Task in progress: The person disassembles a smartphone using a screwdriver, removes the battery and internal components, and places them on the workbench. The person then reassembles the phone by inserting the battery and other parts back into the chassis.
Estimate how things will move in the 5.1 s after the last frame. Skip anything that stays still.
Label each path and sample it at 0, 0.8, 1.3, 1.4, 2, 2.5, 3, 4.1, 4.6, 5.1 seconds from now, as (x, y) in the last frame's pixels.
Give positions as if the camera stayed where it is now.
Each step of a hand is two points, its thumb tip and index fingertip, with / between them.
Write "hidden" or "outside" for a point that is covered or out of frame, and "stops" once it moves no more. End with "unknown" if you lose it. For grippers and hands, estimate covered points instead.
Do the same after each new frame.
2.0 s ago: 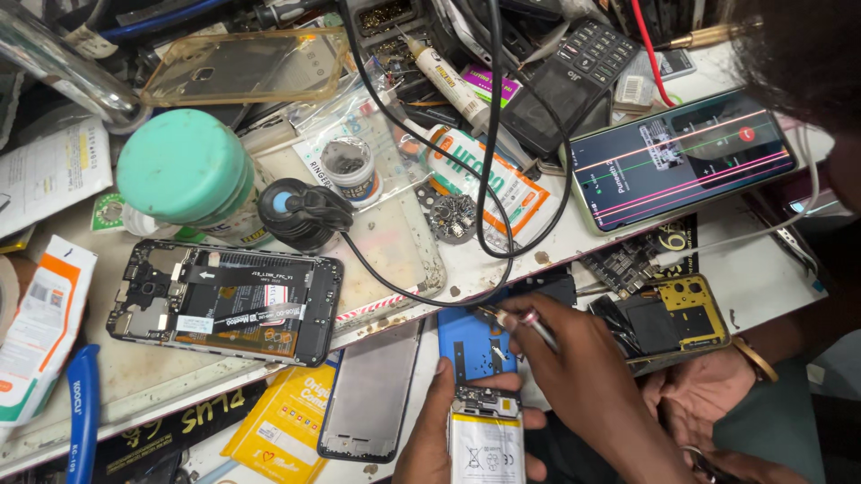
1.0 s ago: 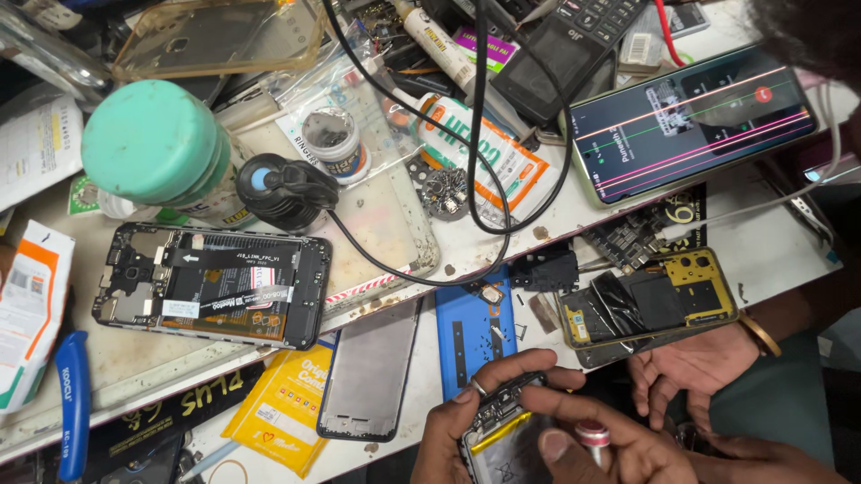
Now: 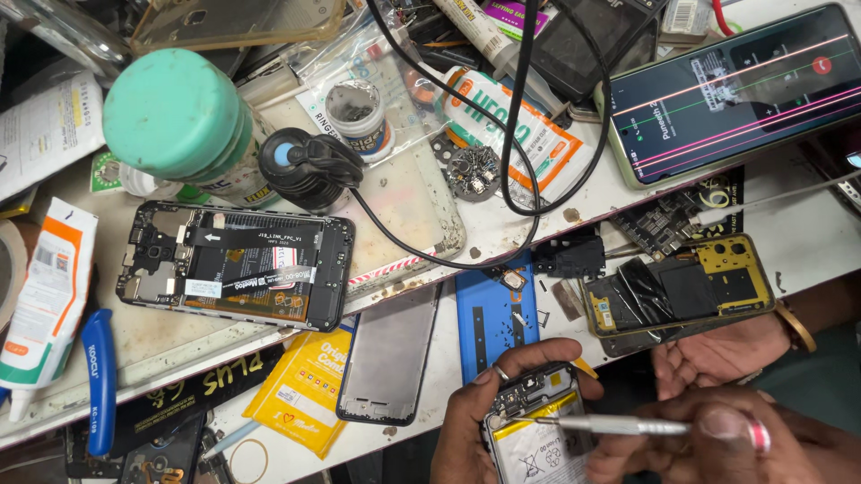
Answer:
opened smartphone chassis: (541, 430) (542, 430) (546, 433) (547, 433) (546, 432) (550, 435) (556, 446) (618, 453) (624, 452) (579, 417)
silver screwdriver with red cap: (646, 426) (563, 463) (591, 450) (592, 449) (614, 456) (580, 462) hidden (786, 416) (686, 377) outside
white Mi battery with yellow edge: (545, 445) (545, 443) (546, 448) (547, 448) (546, 449) (544, 460) (556, 464) (597, 456) outside (581, 451)
phone motherboard with metal shields: hidden hidden hidden hidden hidden hidden hidden (717, 461) (633, 429) (579, 362)
left hand: (482, 371)/(565, 351) (482, 367)/(566, 349) (484, 376)/(577, 357) (487, 375)/(583, 359) (490, 382)/(576, 356) (495, 377)/(580, 363) (504, 375)/(586, 376) (436, 323)/(535, 367) (582, 373)/(699, 409) (509, 360)/(618, 348)
right hand: (716, 413)/(657, 418) (780, 367)/(717, 377) (681, 331)/(674, 385) (677, 331)/(670, 383) (757, 354)/(693, 343) (591, 483)/(594, 455) (625, 383)/(640, 365) (707, 425)/(711, 398) (632, 424)/(628, 365) (787, 425)/(773, 399)

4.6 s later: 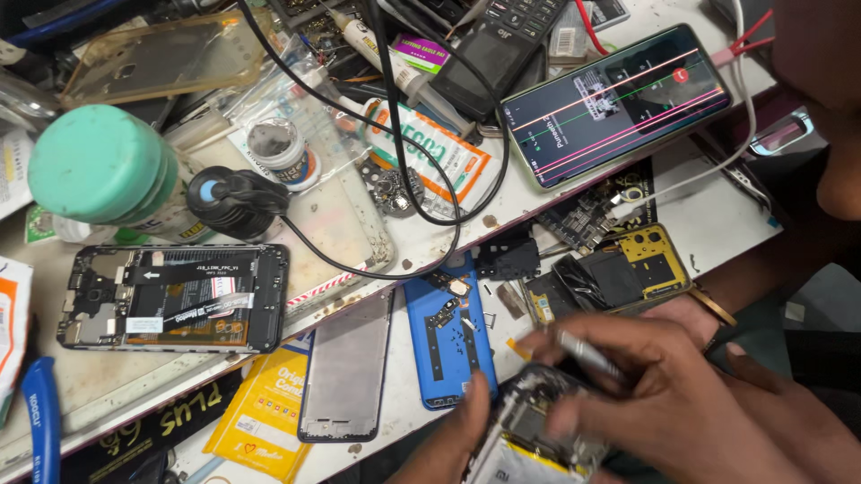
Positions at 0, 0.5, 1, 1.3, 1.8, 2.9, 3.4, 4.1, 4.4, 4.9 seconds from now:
opened smartphone chassis: (535, 433) (488, 405) (492, 415) (506, 423) (510, 423) (527, 447) (534, 441) (508, 423) (507, 430) (489, 422)
silver screwdriver with red cap: (588, 358) (760, 418) (655, 426) (624, 428) (564, 449) (506, 296) (508, 283) (630, 383) (663, 379) (682, 379)
white Mi battery with yellow edge: (525, 467) (492, 436) (496, 444) (509, 454) (507, 459) (521, 477) (540, 478) (508, 451) (507, 458) (483, 437)
phone motherboard with metal shields: (542, 410) (488, 356) (493, 381) (505, 392) (510, 386) (536, 419) (547, 414) (533, 407) (597, 394) (631, 380)
left hand: (490, 365)/(589, 382) (423, 361)/(521, 338) (421, 368)/(539, 368) (430, 370)/(472, 347) (436, 382)/(460, 356) (463, 389)/(550, 375) (488, 398)/(565, 395) (469, 373)/(538, 373) (490, 386)/(555, 373) (536, 437)/(532, 374)
right hand: (545, 407)/(541, 354) (697, 391)/(687, 370) (649, 432)/(625, 398) (628, 434)/(593, 368) (623, 451)/(586, 408) (483, 326)/(508, 356) (496, 263)/(506, 323) (584, 424)/(579, 388) (606, 407)/(613, 383) (590, 369)/(589, 350)

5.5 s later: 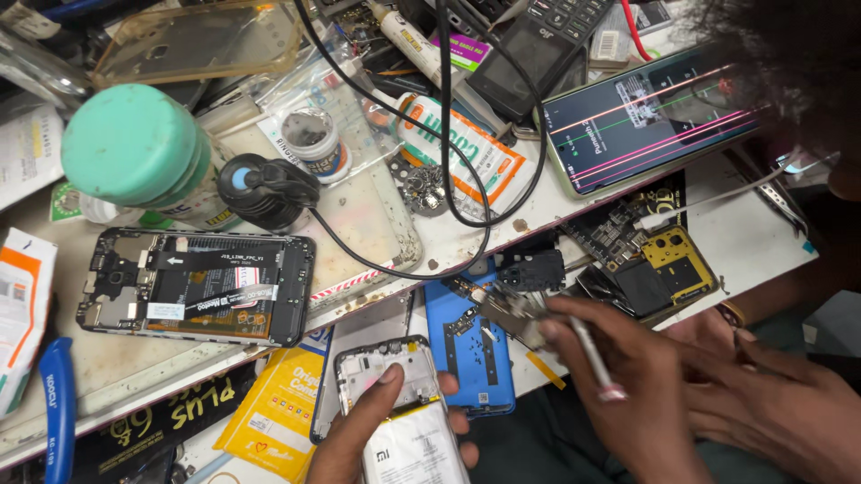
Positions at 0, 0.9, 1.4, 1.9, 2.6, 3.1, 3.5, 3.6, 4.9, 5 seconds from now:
opened smartphone chassis: (400, 419) (471, 429) (457, 420) (440, 417) (465, 436) (479, 445) (505, 446) (508, 451) (438, 426) (441, 425)
silver screwdriver with red cap: (589, 350) (588, 353) (607, 380) (556, 281) (559, 389) (582, 401) (608, 410) (619, 408) (677, 287) (642, 267)
white Mi battery with yellow edge: (413, 448) (473, 460) (459, 450) (442, 447) (465, 472) (481, 480) (511, 479) outside (580, 367) (565, 344)
phone motherboard with metal shields: (509, 316) (469, 283) stops
left hand: (396, 367)/(441, 372) (416, 365)/(509, 372) (406, 340)/(490, 360) (386, 330)/(471, 355) (401, 359)/(428, 374) (418, 388)/(448, 388) (450, 413)/(489, 397) (453, 424)/(502, 403) (377, 353)/(463, 351) (381, 350)/(473, 350)
right hand: (552, 332)/(555, 307) (515, 389)/(526, 363) (538, 388)/(541, 350) (513, 279)/(522, 255) (499, 431)/(505, 420) (507, 437)/(523, 428) (607, 424)/(586, 408) (689, 362)/(614, 400) (577, 322)/(591, 298) (563, 295)/(576, 270)

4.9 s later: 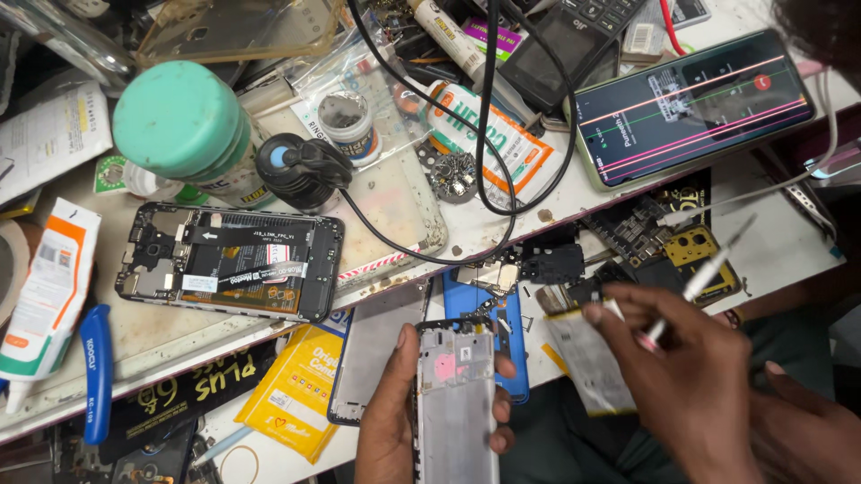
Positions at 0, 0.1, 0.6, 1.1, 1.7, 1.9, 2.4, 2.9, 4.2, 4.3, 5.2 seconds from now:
opened smartphone chassis: (455, 407) (458, 406) (470, 404) (478, 413) (461, 410) (458, 411) (447, 410) (427, 407) (455, 381) (440, 383) (448, 369)
silver screwdriver with red cap: (697, 282) (662, 261) (645, 243) (629, 394) (566, 446) (566, 435) (598, 445) (591, 429) (610, 412) (599, 417) (519, 276)
white Mi battery with yellow edge: (595, 359) (581, 336) (561, 292) (565, 286) stops
left hand: (397, 334)/(481, 337) (401, 332)/(491, 336) (403, 327)/(519, 331) (397, 325)/(512, 314) (376, 319)/(481, 319) (366, 322)/(472, 320) (366, 359)/(442, 319) (330, 361)/(445, 332) (390, 362)/(464, 337) (380, 360)/(456, 335) (403, 342)/(463, 331)
right hand: (594, 313)/(608, 291) (581, 286)/(595, 263) (596, 290)/(596, 257) (588, 454)/(577, 429) outside/(541, 461) outside/(544, 458) outside/(539, 475) outside (669, 372)/(664, 362) (640, 396)/(636, 383) (496, 292)/(528, 258)

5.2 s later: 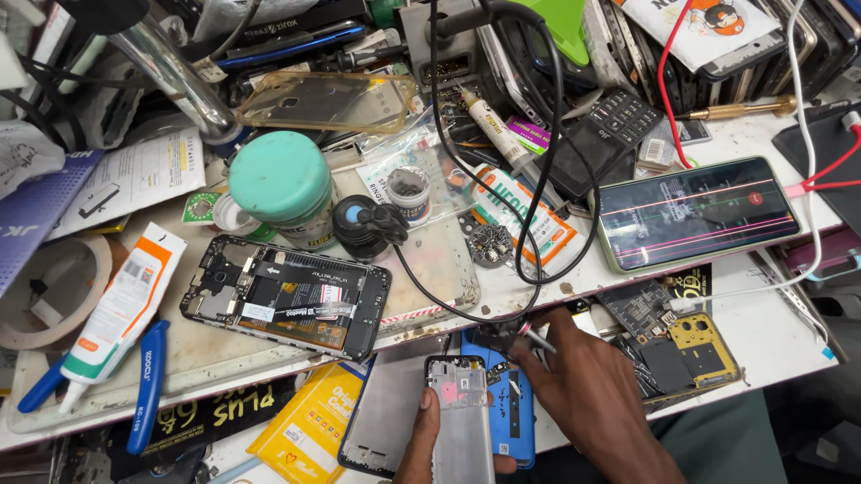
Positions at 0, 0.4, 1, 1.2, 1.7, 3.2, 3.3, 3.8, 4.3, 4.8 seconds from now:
opened smartphone chassis: (460, 423) (462, 424) (464, 431) (499, 441) (513, 454) (508, 472) (507, 473) outside outside (506, 483)
silver screwdriver with red cap: (538, 339) (568, 339) (645, 389) (627, 406) (631, 414) (612, 458) (621, 454) (627, 449) (628, 447) (599, 439)
phone motherboard with metal shields: (495, 339) (537, 331) (550, 388) (521, 403) (519, 410) (512, 425) (511, 427) (515, 447) (516, 449) (510, 436)
left hand: (421, 391)/(476, 387) (423, 390)/(480, 394) (410, 391)/(490, 393) (440, 405)/(513, 402) (459, 414)/(532, 415) (493, 439)/(538, 434) (492, 443)/(539, 434) (496, 459)/(541, 452) (508, 459)/(530, 435) (503, 443)/(523, 436)
right hand: (516, 351)/(546, 323) (529, 346)/(547, 338) (587, 385)/(592, 370) (568, 404)/(573, 391) (565, 404)/(572, 389) (550, 424)/(560, 398) (550, 428)/(562, 401) (562, 457)/(563, 421) (559, 449)/(565, 427) (549, 459)/(551, 417)

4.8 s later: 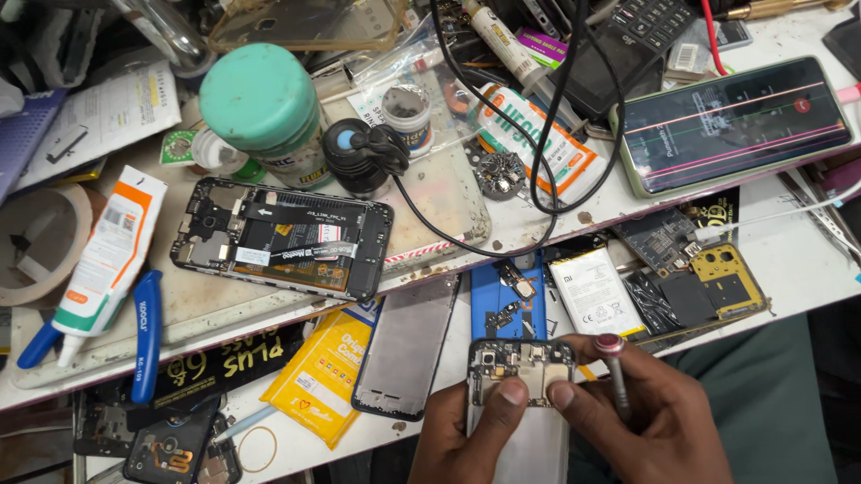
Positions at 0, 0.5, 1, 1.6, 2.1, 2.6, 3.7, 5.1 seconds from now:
opened smartphone chassis: (519, 417) (531, 427) (543, 403) (484, 383) (452, 366) (458, 385) (457, 394) (477, 422)
silver screwdriver with red cap: (615, 372) (644, 428) (651, 412) (657, 385) (636, 351) (569, 330) hidden (591, 463)
phone motherboard with metal shields: (521, 374) (534, 408) (547, 394) (484, 379) (452, 361) (457, 371) (452, 374) (467, 387)
left hand: (516, 378)/(536, 371) (536, 405)/(540, 397) (547, 396)/(544, 400) (497, 391)/(489, 382) (461, 356)/(453, 348) (467, 374)/(464, 353) (467, 369)/(455, 350) (508, 407)/(500, 374)
right hand: (562, 394)/(565, 352) (574, 424)/(584, 386) (592, 419)/(600, 388) (636, 386)/(645, 345) (595, 345)/(614, 345) (555, 335)/(558, 329) (514, 330)/(529, 334) (575, 456)/outside

